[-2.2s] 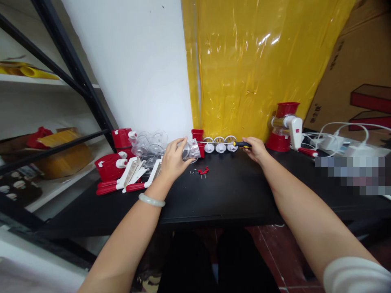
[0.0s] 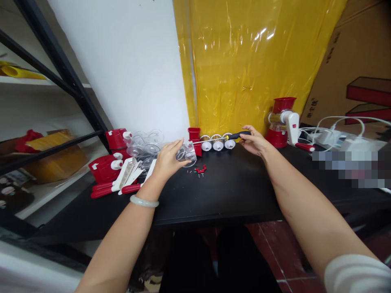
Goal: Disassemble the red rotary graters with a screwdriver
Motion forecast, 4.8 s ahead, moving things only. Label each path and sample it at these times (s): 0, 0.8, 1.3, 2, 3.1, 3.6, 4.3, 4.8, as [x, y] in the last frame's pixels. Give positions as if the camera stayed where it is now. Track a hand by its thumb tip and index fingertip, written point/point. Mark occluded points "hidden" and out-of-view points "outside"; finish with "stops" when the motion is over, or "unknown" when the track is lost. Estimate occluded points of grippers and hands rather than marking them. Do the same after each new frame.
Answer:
left hand: [189, 160]/[185, 140] [191, 160]/[187, 140] [191, 160]/[188, 140] [189, 159]/[188, 142] [191, 160]/[200, 155] stops
right hand: [239, 136]/[245, 129] [247, 121]/[247, 132] [245, 125]/[242, 136] [244, 127]/[248, 126] [249, 124]/[251, 127] [245, 128]/[248, 127] [243, 125]/[242, 134] [248, 122]/[244, 136]

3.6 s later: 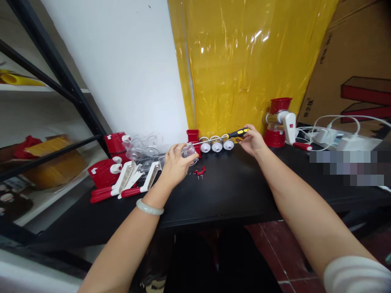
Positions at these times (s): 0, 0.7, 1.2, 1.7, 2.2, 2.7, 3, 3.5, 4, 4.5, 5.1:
black and yellow screwdriver: [221, 138] [220, 141] [221, 143] [222, 141] [222, 142] [221, 142] [223, 139] [225, 140] [227, 142] [227, 150] [224, 150]
left hand: [191, 161]/[197, 156] [189, 162]/[197, 157] [189, 163]/[196, 157] [190, 163]/[198, 158] [190, 163]/[198, 158] [190, 162]/[198, 158] [190, 162]/[199, 158] [192, 163]/[200, 160] [190, 162]/[198, 158] [187, 154]/[178, 138] [181, 152]/[164, 140]
right hand: [243, 129]/[245, 128] [240, 126]/[240, 135] [245, 123]/[242, 137] [246, 125]/[245, 132] [243, 128]/[243, 135] [239, 130]/[242, 137] [244, 128]/[241, 133] [245, 130]/[246, 134] [250, 129]/[251, 136] [243, 135]/[244, 137] [240, 135]/[241, 138]

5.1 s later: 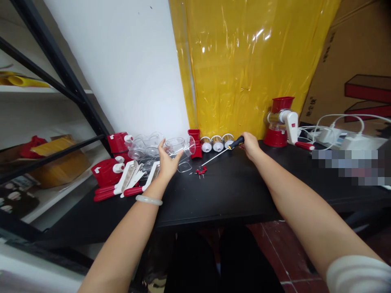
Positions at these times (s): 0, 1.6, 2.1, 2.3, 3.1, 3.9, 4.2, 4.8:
clear plastic grater housing: [181, 149] [181, 148] [181, 149] [181, 149] [187, 153] [189, 156] [189, 156] [194, 155]
left hand: [183, 152]/[165, 140] [193, 159]/[193, 155] [183, 159]/[170, 142] [184, 159]/[172, 142] [186, 164]/[189, 147] [187, 166]/[194, 149] [187, 166]/[193, 149] [189, 164]/[200, 149]
right hand: [242, 135]/[243, 137] [244, 133]/[245, 136] [249, 128]/[249, 135] [248, 127]/[249, 135] [245, 127]/[245, 133] [248, 120]/[247, 127] [251, 123]/[248, 130] [243, 129]/[246, 131]

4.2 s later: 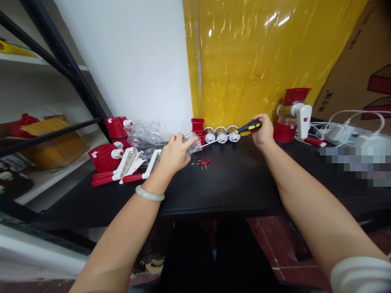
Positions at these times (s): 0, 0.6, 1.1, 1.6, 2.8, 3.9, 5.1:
clear plastic grater housing: [191, 145] [197, 143] [199, 142] stops
left hand: [189, 154]/[197, 137] [191, 153]/[203, 138] [192, 152]/[204, 134] [202, 150]/[204, 133] [203, 148]/[207, 127] stops
right hand: [261, 112]/[257, 120] [251, 119]/[254, 121] [256, 126]/[257, 123] [254, 122]/[258, 124] [271, 117]/[259, 126] [272, 118]/[261, 126] [265, 117]/[259, 128]

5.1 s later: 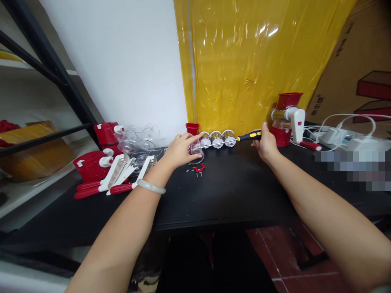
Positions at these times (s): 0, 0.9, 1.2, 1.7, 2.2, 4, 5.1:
right hand: [260, 122]/[255, 133] [253, 129]/[254, 133] [258, 128]/[255, 130] [256, 129]/[256, 130] [257, 127]/[257, 130] stops

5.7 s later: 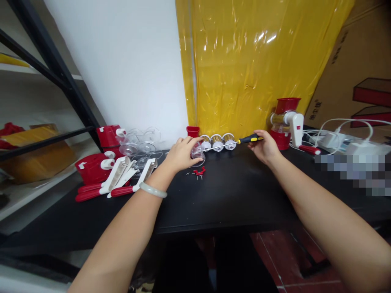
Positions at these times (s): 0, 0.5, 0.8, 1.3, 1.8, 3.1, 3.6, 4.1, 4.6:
right hand: [256, 132]/[257, 132] [254, 131]/[256, 133] [262, 125]/[255, 135] [260, 127]/[256, 133] [264, 126]/[257, 134] [255, 128]/[256, 135] [258, 126]/[257, 135] [257, 126]/[257, 135] [262, 125]/[257, 134]

